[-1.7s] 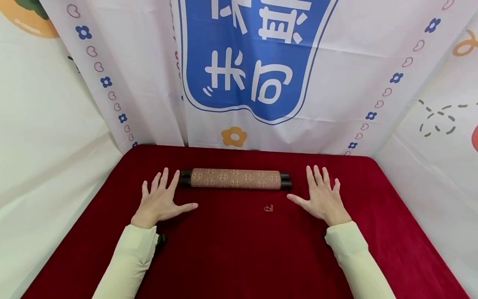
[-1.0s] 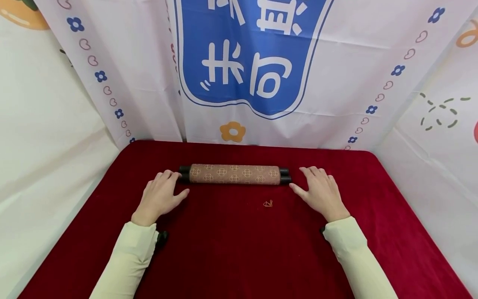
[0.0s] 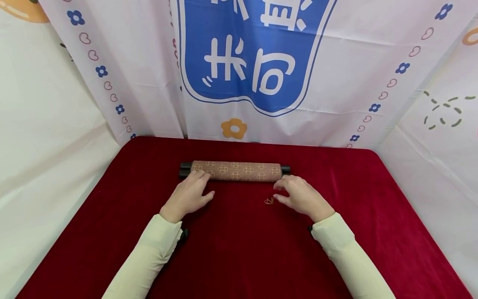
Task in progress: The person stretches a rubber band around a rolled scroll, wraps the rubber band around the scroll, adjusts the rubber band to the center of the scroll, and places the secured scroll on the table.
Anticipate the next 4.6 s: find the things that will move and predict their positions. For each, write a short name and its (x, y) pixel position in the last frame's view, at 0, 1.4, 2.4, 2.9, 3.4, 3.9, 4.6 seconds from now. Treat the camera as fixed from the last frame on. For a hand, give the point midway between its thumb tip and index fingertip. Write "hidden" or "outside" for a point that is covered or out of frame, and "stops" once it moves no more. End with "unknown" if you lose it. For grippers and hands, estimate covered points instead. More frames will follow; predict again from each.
thin tan rubber band: (269, 201) (266, 199) (258, 196) (255, 191) (256, 192) (256, 186) (242, 190)
left hand: (206, 184) (242, 197) (249, 195) (247, 192) (248, 193) (237, 186) (232, 182)
right hand: (268, 194) (262, 199) (254, 195) (251, 194) (251, 193) (262, 189) (264, 186)

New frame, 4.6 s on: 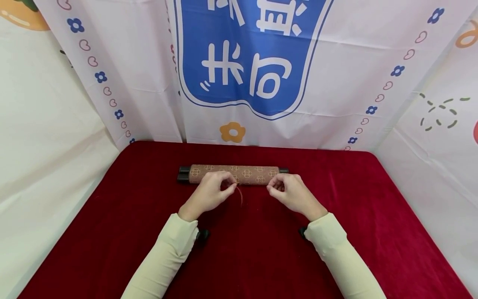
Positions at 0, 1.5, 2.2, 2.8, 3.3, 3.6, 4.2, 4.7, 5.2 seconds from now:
thin tan rubber band: (240, 194) (254, 200) (252, 190) (254, 191) (269, 195) (280, 190) (290, 195) stops
left hand: (230, 186) (239, 193) (232, 189) (233, 191) (232, 185) (231, 178) (228, 174) (232, 175) (234, 174)
right hand: (262, 189) (254, 196) (261, 191) (263, 189) (273, 190) (278, 191) (288, 190) stops

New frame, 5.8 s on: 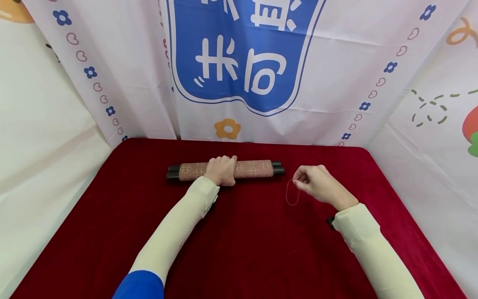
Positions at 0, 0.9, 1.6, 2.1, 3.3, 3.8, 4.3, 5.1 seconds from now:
brown patterned rolled scroll with black ends: (226, 170) (224, 174) (224, 181) (227, 185) (227, 183) (228, 187) (232, 190) (232, 188)
thin tan rubber band: (292, 192) (298, 187) (297, 186) (295, 186) (286, 182) (287, 186) (290, 194) (284, 189)
left hand: (229, 167) (224, 173) (226, 179) (226, 185) (226, 183) (227, 187) (231, 190) (231, 187)
right hand: (288, 183) (290, 179) (289, 178) (286, 177) (281, 181) (279, 178) (278, 179) (275, 182)

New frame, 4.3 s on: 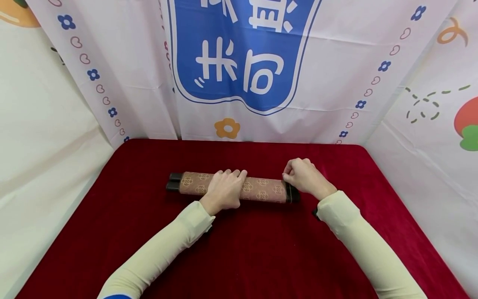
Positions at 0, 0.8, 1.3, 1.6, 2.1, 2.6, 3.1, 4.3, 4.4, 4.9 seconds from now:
thin tan rubber band: (290, 190) (284, 185) (281, 184) (279, 183) (276, 180) (276, 181) (276, 178) stops
left hand: (232, 188) (232, 184) (232, 185) (234, 187) (235, 190) (235, 192) (236, 192) (269, 193) (269, 191) (270, 189)
right hand: (278, 176) (275, 178) (273, 178) (273, 174) (271, 171) (269, 169) stops

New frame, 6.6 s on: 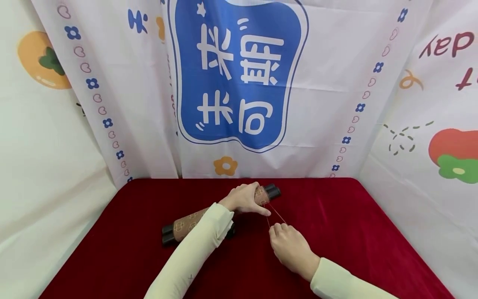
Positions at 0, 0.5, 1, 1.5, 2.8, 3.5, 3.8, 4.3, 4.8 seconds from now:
brown patterned rolled scroll with black ends: (223, 213) (226, 212) (226, 215) (225, 218) (229, 217) stops
thin tan rubber band: (275, 215) (267, 216) (273, 216) (279, 210) (276, 204) hidden hidden hidden hidden
left hand: (258, 200) (262, 199) (265, 201) (258, 201) (269, 210) (269, 211) (262, 212) (257, 214) (254, 213)
right hand: (268, 234) (255, 238) (263, 236) (286, 221) (273, 194) (272, 198) (272, 198) stops

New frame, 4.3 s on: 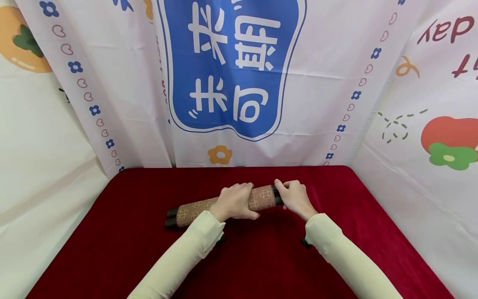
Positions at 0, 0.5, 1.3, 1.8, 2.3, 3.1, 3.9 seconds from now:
brown patterned rolled scroll with black ends: (226, 206) (228, 205) (230, 204) (228, 204) (229, 204) (233, 206) (233, 197)
left hand: (252, 202) (249, 201) (253, 199) (252, 200) (240, 202) (225, 208) (228, 198)

